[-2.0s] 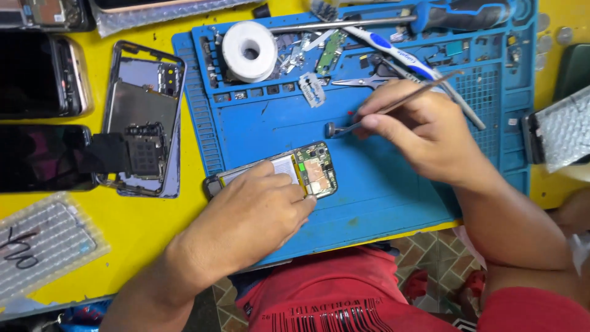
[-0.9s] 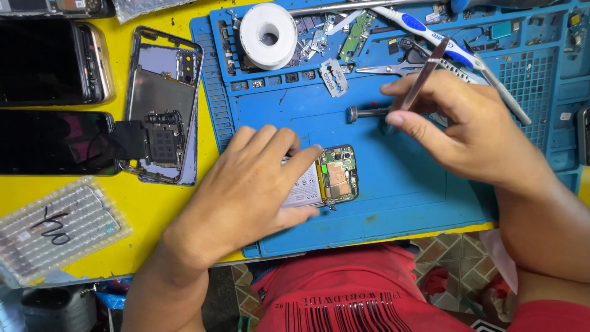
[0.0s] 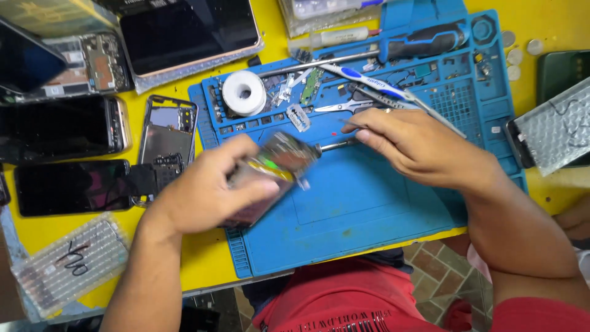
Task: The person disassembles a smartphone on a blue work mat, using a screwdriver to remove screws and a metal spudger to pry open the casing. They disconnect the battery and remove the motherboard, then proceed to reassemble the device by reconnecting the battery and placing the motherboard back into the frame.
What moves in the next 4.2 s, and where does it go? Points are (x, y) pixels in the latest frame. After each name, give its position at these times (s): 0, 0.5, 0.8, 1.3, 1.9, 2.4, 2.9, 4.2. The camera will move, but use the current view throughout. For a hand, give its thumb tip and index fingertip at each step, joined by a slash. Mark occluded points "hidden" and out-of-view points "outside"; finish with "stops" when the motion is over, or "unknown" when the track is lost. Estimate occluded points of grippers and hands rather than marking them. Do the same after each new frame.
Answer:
opened smartphone chassis with motherboard: (265, 180) (227, 129) (241, 149) (255, 164) (253, 165) (259, 167) (255, 160) (258, 158)
silver phone battery: (256, 192) (239, 147) (254, 164) (274, 177) (273, 176) (278, 176) (272, 172) (270, 171)
long metal prying tweezers: (373, 127) (398, 85) (380, 126) (383, 196) (375, 195) (376, 199) (377, 168) (367, 147)
small precision screwdriver: (343, 144) (377, 82) (403, 79) stops
small green sticker: (271, 165) (198, 109) (215, 137) (231, 167) (230, 168) (236, 172) (230, 156) (231, 143)
left hand: (272, 188)/(270, 159) (157, 114)/(245, 86) (170, 143)/(255, 102) (241, 179)/(260, 119) (274, 172)/(255, 118) (280, 173)/(259, 121) (268, 159)/(259, 113) (217, 152)/(269, 104)
right hand: (358, 141)/(349, 135) (382, 99)/(384, 86) (395, 115)/(362, 116) (331, 186)/(337, 179) (327, 184)/(332, 178) (323, 183)/(329, 178) (325, 172)/(335, 167) (325, 159)/(331, 155)

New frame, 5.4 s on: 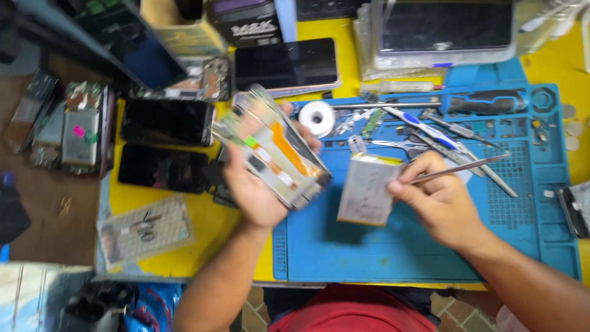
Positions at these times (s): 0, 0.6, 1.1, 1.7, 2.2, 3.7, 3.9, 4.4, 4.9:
opened smartphone chassis with motherboard: (273, 149) (109, 143) (114, 153) (124, 150) (125, 149) (359, 191) (366, 201) (377, 198) (379, 198)
silver phone battery: (368, 190) (261, 173) (238, 176) (248, 173) (249, 175) stops
long metal prying tweezers: (452, 171) (301, 158) hidden hidden (283, 165) hidden (411, 139) stops
small green sticker: (251, 142) (70, 146) (72, 156) (85, 155) (85, 154) (356, 165) (365, 177) (381, 184) (385, 186)
left hand: (228, 147)/(285, 109) (44, 162)/(95, 90) (41, 173)/(104, 100) (57, 169)/(118, 99) (56, 169)/(118, 100) (334, 154)/(391, 170) (344, 166)/(395, 177) (370, 192)/(389, 162) (375, 209)/(379, 161)
right hand: (396, 185)/(405, 183) (278, 170)/(274, 171) (247, 167)/(237, 152) (254, 162)/(250, 157) (263, 168)/(259, 162) (405, 160)/(404, 150) (381, 184)/(384, 168) (385, 192)/(389, 180) (388, 195)/(392, 184)

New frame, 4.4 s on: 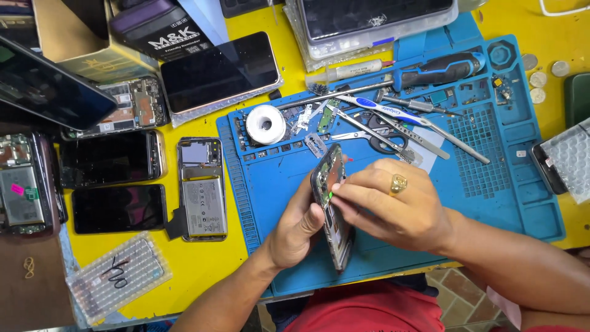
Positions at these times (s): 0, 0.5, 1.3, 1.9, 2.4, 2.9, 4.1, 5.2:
opened smartphone chassis with motherboard: (332, 207) (334, 206) (339, 215) (337, 222) (326, 219) (329, 213) (326, 207) (311, 195)
small green sticker: (330, 195) (334, 197) (339, 200) (346, 195) hidden hidden hidden hidden
left hand: (318, 208)/(343, 161) (326, 226)/(333, 161) (332, 228)/(341, 168) (326, 213)/(346, 167) (294, 199)/(351, 170) (308, 189)/(347, 164) (313, 178)/(350, 206) (286, 161)/(336, 165)
right hand: (336, 203)/(337, 189) (338, 207)/(339, 194) (341, 210)/(347, 201) (347, 192)/(352, 201) (407, 116)/(407, 115) (338, 198)/(327, 184) (324, 193)/(328, 195) (331, 219)/(335, 223)

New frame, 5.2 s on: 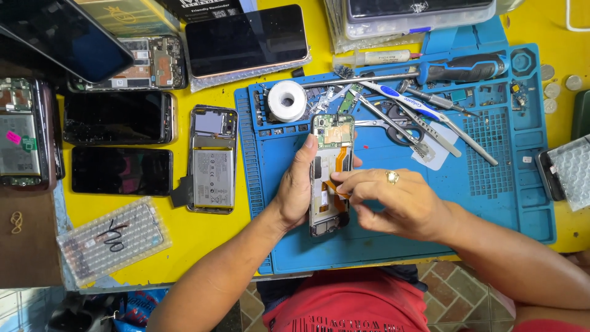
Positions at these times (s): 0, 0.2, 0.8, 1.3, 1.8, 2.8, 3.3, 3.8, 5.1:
opened smartphone chassis with motherboard: (331, 175) (328, 176) (333, 175) (333, 176) (328, 181) (330, 204) (328, 205) (321, 196) (319, 194)
scrap of clear plastic film: hidden hidden hidden hidden hidden hidden (328, 223) (322, 239) (308, 282)
left hand: (312, 138)/(357, 149) (310, 136)/(355, 147) (315, 151)/(359, 168) (319, 150)/(361, 151) (319, 150)/(359, 153) (312, 177)/(316, 191) (327, 201)/(322, 210) (315, 191)/(312, 205) (301, 182)/(303, 191)
right hand: (351, 200)/(355, 204) (350, 203)/(353, 207) (336, 187)/(333, 176) (339, 189)/(334, 196) (335, 195)/(331, 201) (343, 213)/(336, 212) (334, 217)/(327, 195) (338, 241)/(332, 238) (326, 281)/(318, 275)

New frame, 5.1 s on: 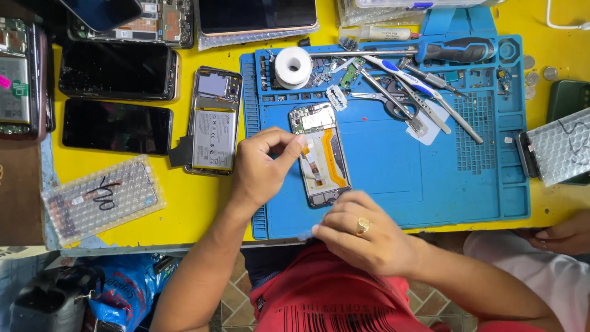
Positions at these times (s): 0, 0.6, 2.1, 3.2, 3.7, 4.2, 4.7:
opened smartphone chassis with motherboard: (320, 155) (319, 154) (319, 154) (318, 155) (314, 154) (320, 170) (326, 168)
silver phone battery: (213, 139) (213, 139) (213, 139) (213, 139) (215, 134) (215, 140) (340, 113)
scrap of clear plastic film: (307, 233) (346, 217) hidden hidden hidden hidden hidden
left hand: (304, 141)/(304, 152) (347, 221)/(350, 201) (271, 277)/(247, 281) unknown
right hand: (325, 233)/(317, 226) (354, 214)/(352, 212) (344, 207)/(326, 192) (302, 187)/(323, 126) (298, 190)/(311, 120) (349, 195)/(308, 150) (351, 159)/(344, 116)

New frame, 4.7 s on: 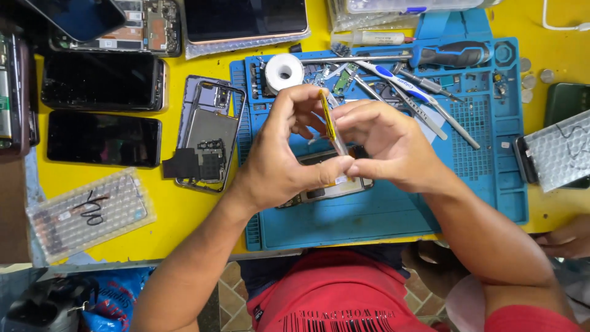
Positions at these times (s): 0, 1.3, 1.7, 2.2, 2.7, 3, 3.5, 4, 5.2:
silver phone battery: (334, 124) (343, 143) (331, 168) (325, 174) (326, 173) (326, 174) (329, 175) (327, 175) (331, 186)
bubble-wrapped screen marked Y100: (92, 213) (92, 213) (92, 213) (92, 213) (92, 213) (92, 213) (92, 213) (92, 213) (262, 168)
left hand: (345, 164)/(320, 99) (307, 197)/(297, 182) (293, 185)/(286, 182) (288, 184)/(283, 179) (288, 183)/(276, 174) (289, 183)/(281, 181) (297, 181)/(282, 181) (165, 131)/(160, 137) (262, 200)/(255, 141)
right hand: (346, 171)/(339, 128) (357, 133)/(347, 130) (336, 156)/(326, 152) (325, 162)/(316, 153) (326, 170)/(316, 155) (327, 169)/(317, 156) (323, 169)/(324, 159) (336, 150)/(329, 142) (319, 158)/(314, 157)

